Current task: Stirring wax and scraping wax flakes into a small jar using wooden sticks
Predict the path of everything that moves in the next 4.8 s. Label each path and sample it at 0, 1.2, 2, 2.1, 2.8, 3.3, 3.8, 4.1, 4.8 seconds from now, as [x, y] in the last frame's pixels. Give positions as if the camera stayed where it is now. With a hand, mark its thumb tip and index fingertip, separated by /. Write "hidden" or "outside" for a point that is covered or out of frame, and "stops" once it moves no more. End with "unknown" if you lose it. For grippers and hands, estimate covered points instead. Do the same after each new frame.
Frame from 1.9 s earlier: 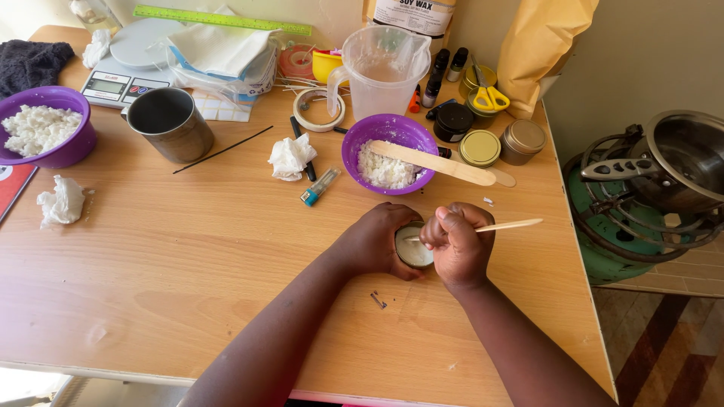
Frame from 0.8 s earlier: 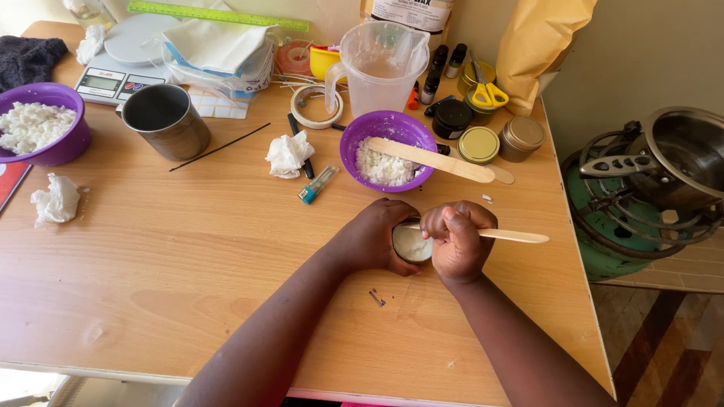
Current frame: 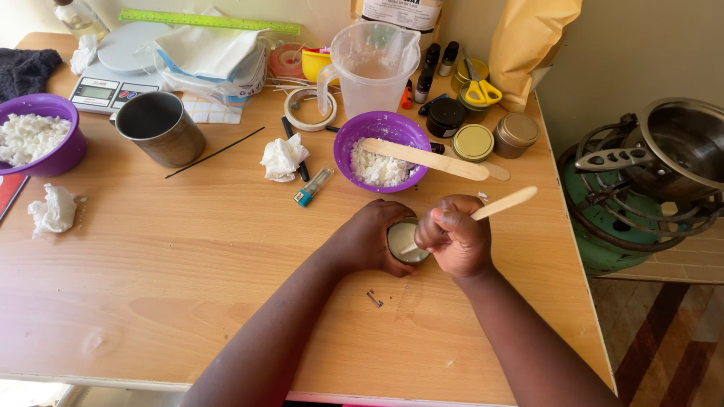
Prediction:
flat wooden stick: [473, 217] [479, 226] [486, 218] [492, 218] [456, 244] [481, 218] [459, 229] [486, 224] [453, 239]
left hand: [411, 275]/[415, 222] [412, 275]/[415, 223] [399, 278]/[417, 201] [398, 287]/[416, 197] [409, 274]/[416, 219] [405, 277]/[418, 220] [402, 276]/[416, 226] [405, 293]/[411, 214] [405, 271]/[416, 217]
right hand: [433, 216]/[455, 235] [438, 213]/[458, 236] [443, 222]/[464, 239] [452, 212]/[472, 235] [412, 227]/[432, 254] [440, 222]/[462, 238] [417, 233]/[442, 249] [443, 214]/[462, 240] [410, 238]/[435, 255]

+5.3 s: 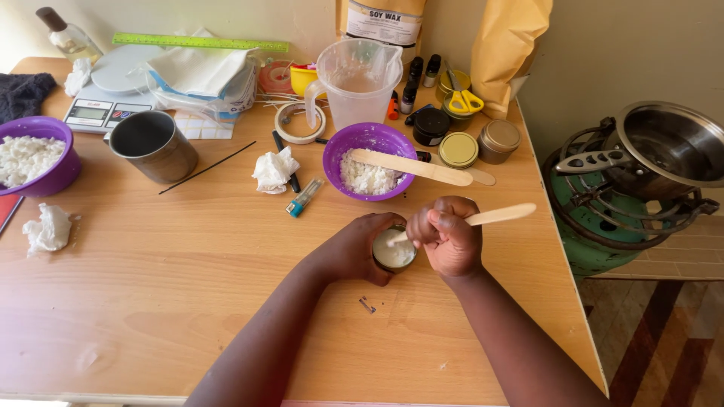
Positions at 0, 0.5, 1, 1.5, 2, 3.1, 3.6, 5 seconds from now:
small round metal tin with wax: [394, 249] [390, 249] [395, 245] [389, 243] [388, 243] [398, 241] [361, 199] [369, 208]
flat wooden stick: [465, 222] [450, 226] [458, 236] [448, 232] [443, 235] [482, 245] [438, 238] [456, 232]
left hand: [390, 279]/[406, 228] [387, 280]/[405, 226] [397, 292]/[398, 217] [394, 273]/[403, 222] [392, 274]/[401, 222] [398, 264]/[409, 213] [377, 218]/[350, 169] [376, 220]/[363, 179]
right hand: [426, 216]/[447, 237] [414, 237]/[440, 247] [423, 216]/[437, 246] [406, 231]/[426, 252] [400, 232]/[422, 251] [442, 239]/[458, 253] [416, 225]/[399, 229] [449, 206]/[413, 219]

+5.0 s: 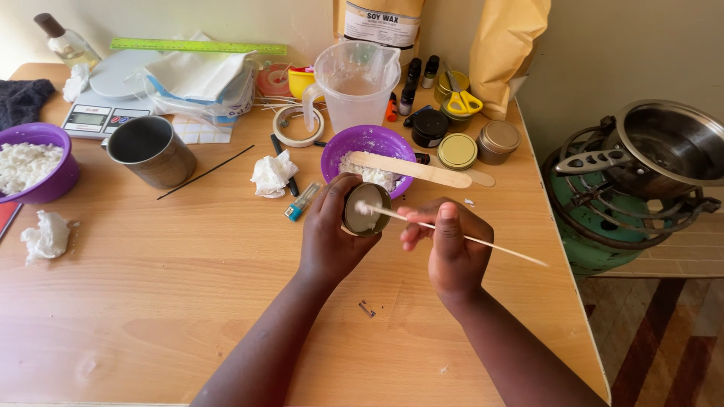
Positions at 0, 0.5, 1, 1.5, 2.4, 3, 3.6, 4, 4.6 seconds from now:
flat wooden stick: [452, 233] [445, 248] [448, 241] [458, 248] [443, 245] [456, 214] [438, 226] [442, 240] [437, 241]
left hand: [374, 221]/[360, 180] [373, 223]/[357, 179] [377, 224]/[361, 180] [387, 229]/[366, 181] [381, 207]/[372, 178] [385, 213]/[365, 177] [375, 220]/[351, 176] [376, 217]/[355, 177] [387, 214]/[373, 184]
right hand: [445, 207]/[410, 220] [426, 218]/[396, 231] [441, 212]/[404, 221] [426, 221]/[410, 244] [415, 219]/[403, 228] [468, 192]/[429, 200] [418, 225]/[392, 225] [413, 235]/[393, 229] [413, 223]/[397, 228]

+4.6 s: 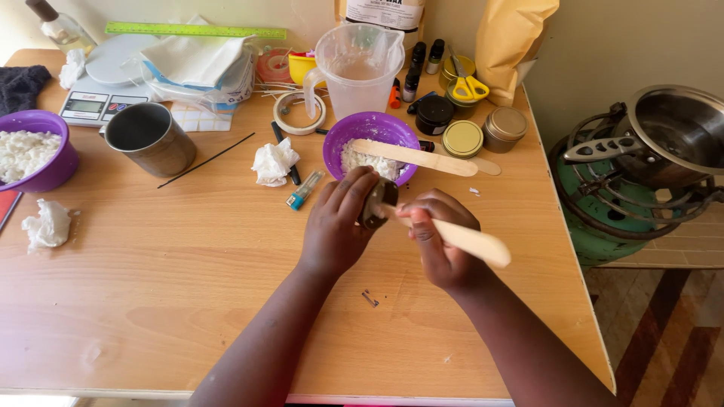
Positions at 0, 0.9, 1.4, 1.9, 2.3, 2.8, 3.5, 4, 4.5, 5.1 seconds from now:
small round metal tin with wax: [378, 202] [355, 185] [362, 190] [370, 193] [361, 191] [355, 187] [363, 194] [367, 197] [406, 240] [386, 242]
flat wooden stick: [442, 231] [458, 205] [441, 219] [446, 214] [449, 204] [466, 211] [435, 233] [434, 233] [496, 199] [395, 228]
left hand: [390, 204]/[376, 173] [372, 192]/[339, 157] [382, 197]/[350, 162] [389, 207]/[358, 164] [374, 200]/[348, 160] [369, 196]/[341, 158] [377, 201]/[352, 164] [383, 208]/[356, 168] [411, 270]/[407, 211] [373, 193]/[386, 205]
right hand: [417, 213]/[401, 218] [456, 185]/[432, 192] [422, 197]/[418, 200] [424, 200]/[418, 200] [426, 192]/[423, 189] [445, 189]/[440, 195] [401, 209]/[419, 228] [397, 218]/[409, 217] [491, 182]/[488, 178] [367, 244]/[383, 202]

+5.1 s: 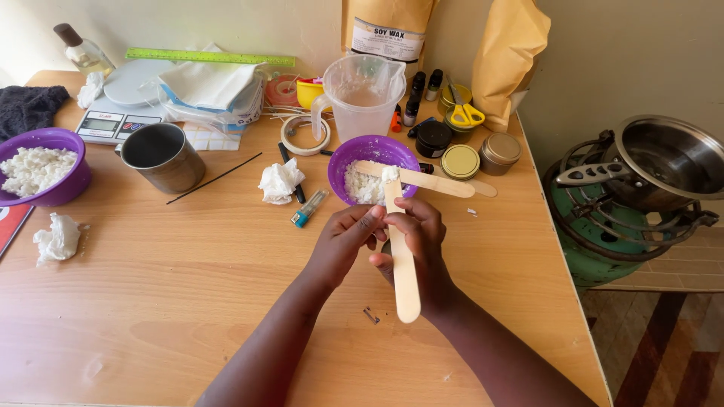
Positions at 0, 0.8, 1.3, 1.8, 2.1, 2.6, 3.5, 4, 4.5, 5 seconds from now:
flat wooden stick: [399, 243] [347, 221] [345, 222] [346, 223] [348, 224] [357, 228] [348, 225] [346, 220] [343, 220] [349, 226]
flat wooden stick: [416, 179] [413, 178] [426, 175] [390, 210] [391, 207] [403, 192] [419, 204] [419, 189] [398, 209] [397, 210]
left hand: [378, 210]/[390, 221] [349, 203]/[357, 195] [349, 206]/[358, 200] [349, 209]/[357, 203] [352, 210]/[356, 199] [361, 215]/[364, 202] [352, 212]/[356, 198] [347, 206]/[355, 198] [359, 211]/[341, 193] [364, 218]/[352, 197]
right hand: [373, 257]/[388, 218] [443, 179]/[450, 187] [459, 184]/[446, 170] [409, 223]/[400, 215] [415, 215]/[403, 211] [422, 202]/[409, 194] [434, 210]/[421, 201] [436, 202]/[424, 190] [414, 228]/[407, 217] [408, 226]/[400, 213]

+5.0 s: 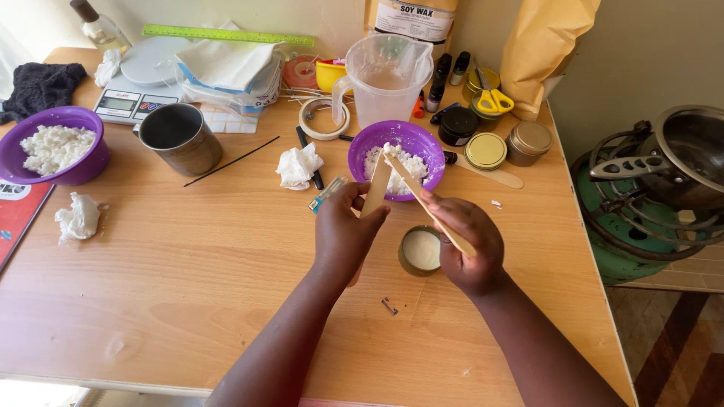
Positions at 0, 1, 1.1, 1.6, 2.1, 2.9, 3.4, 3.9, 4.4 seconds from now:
flat wooden stick: [369, 217] [352, 200] [354, 199] [353, 194] [353, 194] [351, 192] [344, 193] [330, 202] [523, 179]
flat wooden stick: [429, 203] [438, 152] [436, 154] [428, 157] [426, 161] [438, 134] [453, 136] [456, 147] [456, 147]
left hand: [386, 209]/[373, 187] [371, 178]/[355, 179] [370, 181]/[358, 178] [366, 180]/[354, 166] [365, 183]/[356, 166] [360, 180]/[352, 168] [354, 168]/[343, 170] [310, 177]/[324, 173] [433, 226]/[439, 239]
right hand: [436, 220]/[428, 207] [449, 137]/[450, 156] [445, 140]/[449, 158] [430, 146]/[427, 153] [430, 151]/[420, 158] [438, 129]/[430, 135] [466, 122]/[473, 120] [457, 160]/[464, 127] [568, 175]/[546, 168]

